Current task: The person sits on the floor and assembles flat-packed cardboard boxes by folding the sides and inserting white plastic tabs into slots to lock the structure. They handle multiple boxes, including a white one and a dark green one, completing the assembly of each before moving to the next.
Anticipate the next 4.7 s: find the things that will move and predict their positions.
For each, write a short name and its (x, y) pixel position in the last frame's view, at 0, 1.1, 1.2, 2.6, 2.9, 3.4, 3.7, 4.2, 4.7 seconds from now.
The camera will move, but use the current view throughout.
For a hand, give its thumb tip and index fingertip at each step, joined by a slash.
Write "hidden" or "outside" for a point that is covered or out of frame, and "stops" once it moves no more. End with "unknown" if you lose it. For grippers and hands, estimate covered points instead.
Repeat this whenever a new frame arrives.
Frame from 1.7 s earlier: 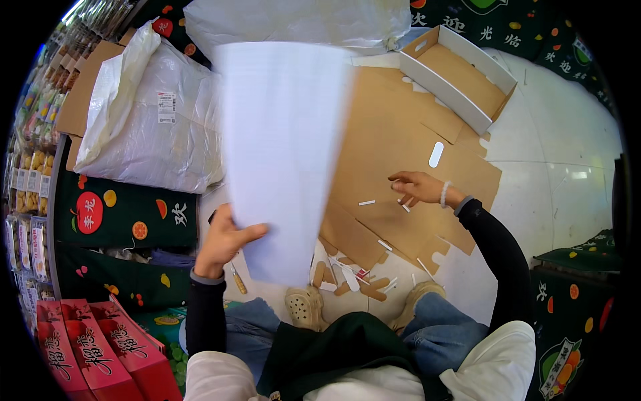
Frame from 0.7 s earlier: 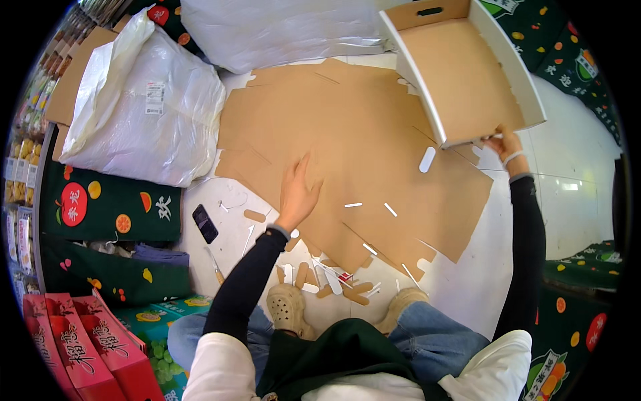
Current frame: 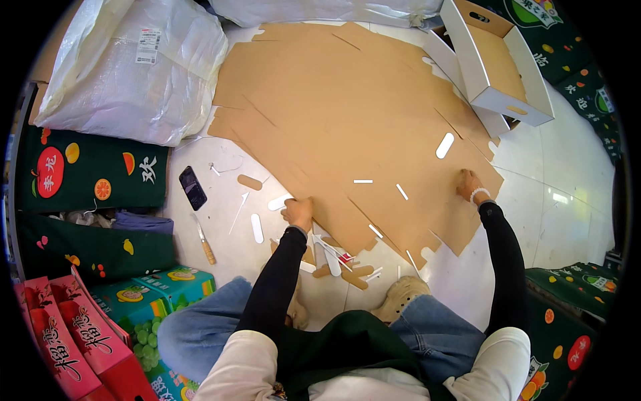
die-cut cardboard box blank, brown inside and white outside: (330, 130) (211, 151) (174, 167) (346, 155) (347, 151) (347, 147) stops
left hand: (297, 199)/(286, 205) (190, 243)/(163, 216) (179, 270)/(146, 242) (278, 164)/(266, 148) (262, 173)/(262, 148) (269, 144)/(264, 144) (265, 147)/(259, 149) (265, 145)/(260, 138) (272, 142)/(265, 135)
right hand: (450, 184)/(453, 162) (415, 185)/(410, 161) (408, 185)/(403, 161) (433, 173)/(437, 151) (453, 186)/(441, 163) (434, 135)/(440, 132) (434, 139)/(440, 134) (428, 135)/(433, 129) (438, 136)/(453, 117)

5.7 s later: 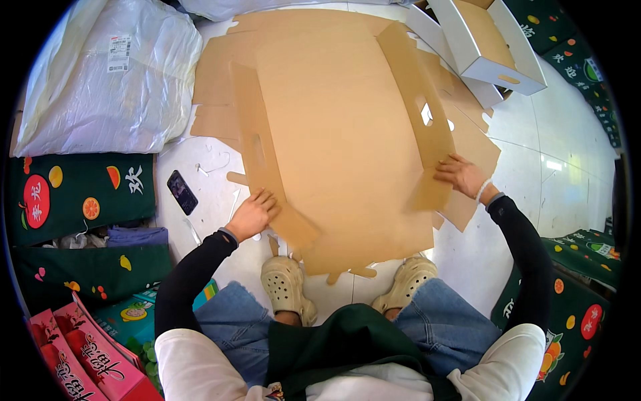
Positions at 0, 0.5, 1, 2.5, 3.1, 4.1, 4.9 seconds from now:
die-cut cardboard box blank, brown inside and white outside: (342, 135) (338, 120) (338, 114) (340, 121) (332, 113) (331, 111) (327, 109)
left hand: (269, 221)/(278, 207) (318, 182)/(311, 180) (367, 178)/(370, 153) (268, 152)/(245, 141) (273, 190)/(279, 177) (293, 180)/(293, 168) (282, 184)/(253, 164)
right hand: (447, 186)/(438, 178) (400, 164)/(407, 160) (399, 165)/(405, 161) (441, 164)/(440, 132) (419, 159)/(418, 141) (405, 164)/(428, 137) (413, 145)/(417, 143)

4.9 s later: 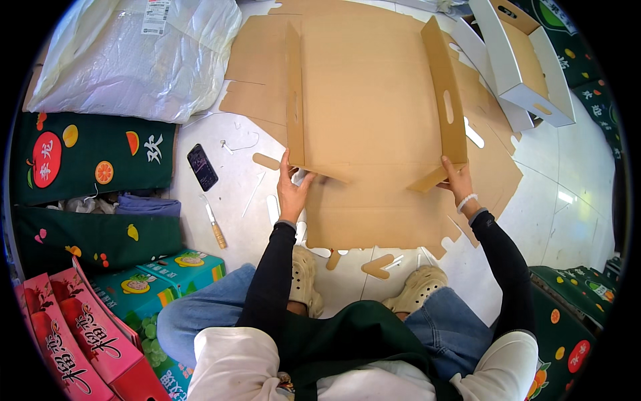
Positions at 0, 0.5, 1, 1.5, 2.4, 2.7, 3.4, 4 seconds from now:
left hand: (312, 173)/(287, 148) (320, 161)/(297, 147) (314, 161)/(294, 161) (314, 156)/(293, 161) (314, 157)/(300, 147) (320, 161)/(290, 145) (319, 161)/(293, 147) (298, 161)/(296, 160)
right hand: (447, 156)/(449, 154) (459, 157)/(449, 152) (458, 155)/(447, 153) (452, 156)/(445, 158) (449, 157)/(456, 137) (445, 159)/(458, 132) (449, 163)/(449, 152) (455, 168)/(450, 152)

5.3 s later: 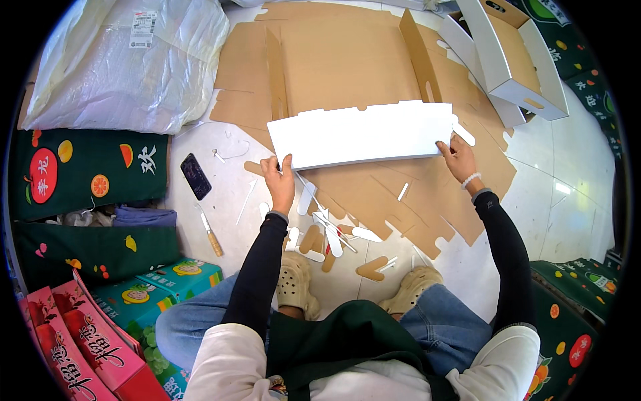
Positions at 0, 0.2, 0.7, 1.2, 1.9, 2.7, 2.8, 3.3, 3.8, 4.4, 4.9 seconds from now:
die-cut cardboard box blank, brown inside and white outside: (351, 90) (353, 90) (354, 96) (357, 83) (360, 120) (366, 133) (363, 123) (359, 88) (320, 107) (352, 111) (364, 126)
left hand: (290, 158)/(284, 158) (294, 155)/(281, 130) (319, 174)/(320, 152) (335, 198)/(326, 164) (337, 201)/(332, 168) (333, 188)/(331, 172) (334, 187)/(330, 173) (340, 202)/(336, 181) (318, 173)/(318, 170) (336, 161)/(337, 142) (269, 121)/(290, 98)
right hand: (439, 147)/(446, 148) (437, 141)/(450, 110) (417, 161)/(409, 139) (405, 202)/(411, 158) (406, 191)/(405, 159) (412, 206)/(416, 165) (412, 205)/(415, 165) (366, 187)/(354, 172) (421, 129)/(409, 110) (420, 175)/(418, 175) (425, 201)/(425, 196)

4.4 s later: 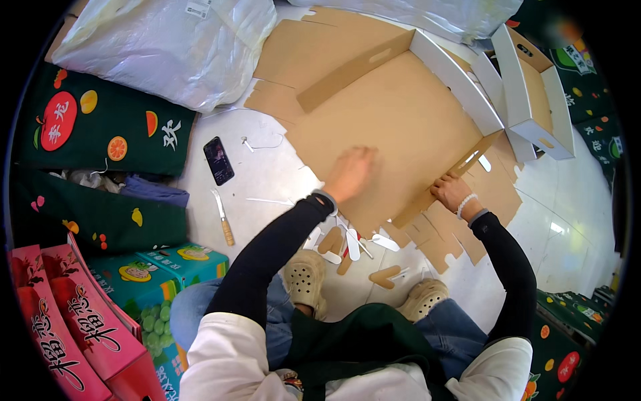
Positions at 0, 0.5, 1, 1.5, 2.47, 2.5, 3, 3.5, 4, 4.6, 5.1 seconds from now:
die-cut cardboard box blank, brown inside and white outside: (386, 125) (396, 141) (393, 135) (393, 141) (397, 134) (397, 133) (393, 132) (395, 132) (397, 131) stops
left hand: (370, 168)/(374, 151) (306, 120)/(330, 103) (315, 121)/(322, 117) (355, 175)/(349, 170) (334, 157)/(338, 150) (335, 157)/(341, 148) (330, 155)/(300, 133) (329, 154)/(307, 159) (335, 151)/(315, 161) (335, 153)/(330, 165) (340, 154)/(320, 138)
right hand: (439, 194)/(437, 193) (441, 218)/(441, 213) (433, 189)/(443, 193) (437, 188)/(444, 186) (433, 183)/(425, 169) (435, 182)/(428, 171) (433, 189)/(429, 178) (432, 183)/(433, 180) (440, 183)/(437, 179) (416, 233)/(423, 183) (451, 208)/(432, 176)

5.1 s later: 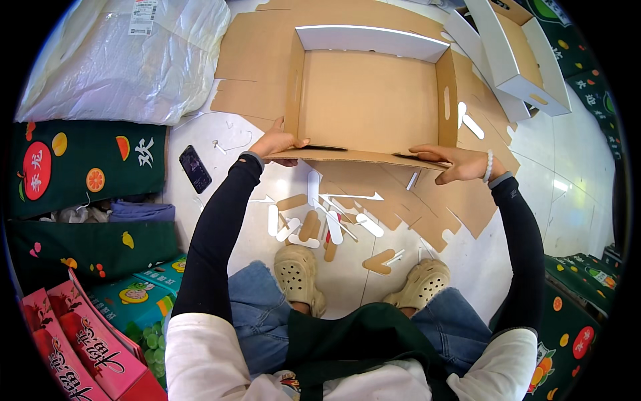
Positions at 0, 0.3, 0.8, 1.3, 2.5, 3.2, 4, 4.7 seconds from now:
die-cut cardboard box blank, brown inside and white outside: (371, 102) (370, 101) (368, 100) (369, 100) (370, 91) (373, 92) (374, 182) (376, 164)
left hand: (309, 141)/(289, 126) (311, 142)/(295, 123) (298, 141)/(285, 133) (289, 156)/(290, 132) (296, 123)/(285, 113) (321, 154)/(333, 128) (329, 202)/(331, 193) (347, 184)/(350, 177)
right hand: (439, 184)/(414, 150) (460, 180)/(433, 150) (457, 186)/(442, 155) (458, 164)/(453, 147) (451, 137)/(464, 113) (421, 162)/(410, 139) (414, 203)/(421, 184) (412, 194)/(416, 180)

